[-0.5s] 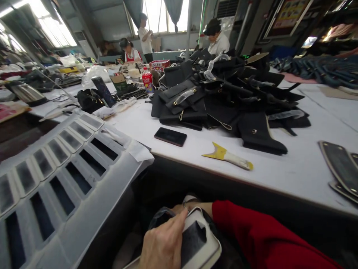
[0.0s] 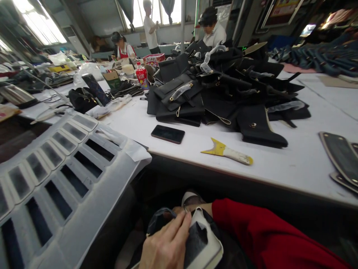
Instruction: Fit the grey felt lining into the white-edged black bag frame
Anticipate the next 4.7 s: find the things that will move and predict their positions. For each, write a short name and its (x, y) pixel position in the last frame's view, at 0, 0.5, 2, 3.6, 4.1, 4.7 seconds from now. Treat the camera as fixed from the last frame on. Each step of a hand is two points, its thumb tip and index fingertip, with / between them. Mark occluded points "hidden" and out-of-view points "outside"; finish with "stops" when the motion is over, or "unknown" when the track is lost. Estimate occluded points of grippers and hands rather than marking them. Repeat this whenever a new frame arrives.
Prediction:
black bag with white-edged grey felt base: (182, 250) (177, 253) outside outside outside outside
left hand: (179, 238)/(190, 216) (188, 239)/(191, 216) outside (121, 245)/(127, 257) outside outside

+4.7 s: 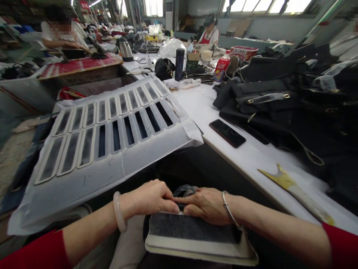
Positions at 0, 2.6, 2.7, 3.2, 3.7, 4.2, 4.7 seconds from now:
black bag with white-edged grey felt base: (196, 232) (190, 225) (193, 229) (199, 236) (194, 232) (192, 227) (195, 224)
left hand: (177, 211)/(172, 214) (228, 239)/(227, 239) (229, 238)/(228, 240) (230, 246)/(231, 247) (209, 246)/(209, 251) (196, 243)/(197, 249) (177, 240)/(180, 244)
right hand: (183, 212)/(173, 201) (245, 235)/(231, 240) (256, 264)/(247, 254) outside/(241, 260) outside/(227, 258) outside/(215, 255) outside/(193, 248)

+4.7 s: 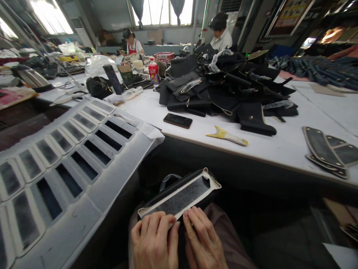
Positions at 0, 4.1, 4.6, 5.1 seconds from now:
black bag with white-edged grey felt base: (179, 200) hidden hidden (208, 180)

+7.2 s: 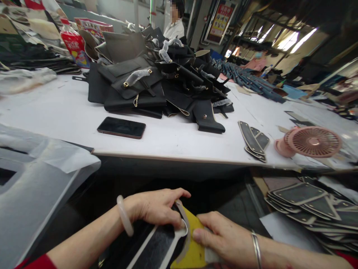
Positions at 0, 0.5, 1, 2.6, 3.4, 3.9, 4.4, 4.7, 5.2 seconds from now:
black bag with white-edged grey felt base: (154, 250) (156, 247) (155, 246) outside outside (146, 260) (145, 265) outside (151, 258)
yellow notched scraper tool: (198, 243) (192, 242) (187, 241) (192, 220) (176, 195) (159, 192) (169, 193) (197, 203) (180, 197)
left hand: (181, 232)/(191, 198) (177, 230)/(190, 193) (175, 229)/(190, 190) (166, 208)/(175, 204) (168, 214)/(173, 217) (169, 211)/(176, 220) (169, 211)/(170, 224) (168, 214)/(166, 208) (162, 211)/(149, 183)
right hand: (193, 232)/(195, 243) (183, 237)/(189, 249) (179, 233)/(187, 246) (182, 217)/(174, 202) (167, 195)/(164, 212) (152, 196)/(152, 204) (169, 193)/(173, 195) (188, 200)/(202, 212) (162, 186)/(175, 187)

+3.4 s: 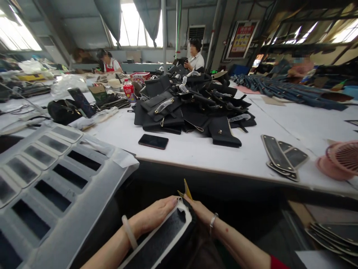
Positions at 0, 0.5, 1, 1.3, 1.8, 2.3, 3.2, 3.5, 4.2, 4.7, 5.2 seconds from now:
black bag with white-edged grey felt base: (158, 241) (164, 237) (163, 237) (163, 236) (167, 229) (169, 230) (158, 243) (159, 241) (158, 237) (167, 229) (151, 253)
yellow notched scraper tool: (189, 194) (177, 195) (183, 195) (203, 202) (189, 194) (189, 199) (195, 210) (196, 190) (186, 187) (185, 190) (196, 194)
left hand: (179, 199)/(184, 208) (179, 198)/(186, 210) (179, 198)/(181, 212) (179, 201)/(179, 202) (175, 200)/(169, 182) (178, 201)/(180, 204) (180, 198)/(182, 211) (180, 201)/(181, 211) (178, 203)/(176, 212) (177, 203)/(180, 213) (167, 203)/(172, 200)
right hand: (181, 193)/(180, 209) (171, 198)/(171, 205) (184, 195)/(188, 198) (196, 198)/(210, 213) (176, 183)/(187, 188) (175, 187)/(186, 192) (181, 197)/(194, 206) (192, 177)/(192, 201) (184, 203)/(179, 197) (184, 202)/(178, 197) (185, 199)/(183, 198)

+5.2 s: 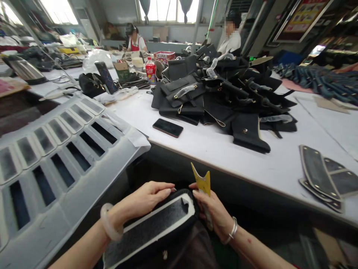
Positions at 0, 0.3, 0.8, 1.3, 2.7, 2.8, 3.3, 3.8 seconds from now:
black bag with white-edged grey felt base: (151, 230) (147, 231) (157, 226) (140, 236) (123, 243) (122, 245) (122, 246) (132, 247)
yellow notched scraper tool: (205, 191) (197, 197) (205, 198) (174, 202) (111, 224) (112, 225) (115, 222) (121, 229)
left hand: (173, 191)/(178, 189) (113, 200)/(126, 192) (92, 249)/(117, 230) (91, 253)/(111, 232) (97, 251)/(109, 246) (96, 251)/(109, 248) (92, 254)/(107, 236) (88, 260)/(108, 240)
right hand: (192, 192)/(189, 189) (190, 196)/(189, 193) (192, 196)/(194, 192) (167, 194)/(181, 200) (82, 252)/(107, 220) (82, 250)/(109, 219) (86, 242)/(111, 218) (92, 238)/(120, 222)

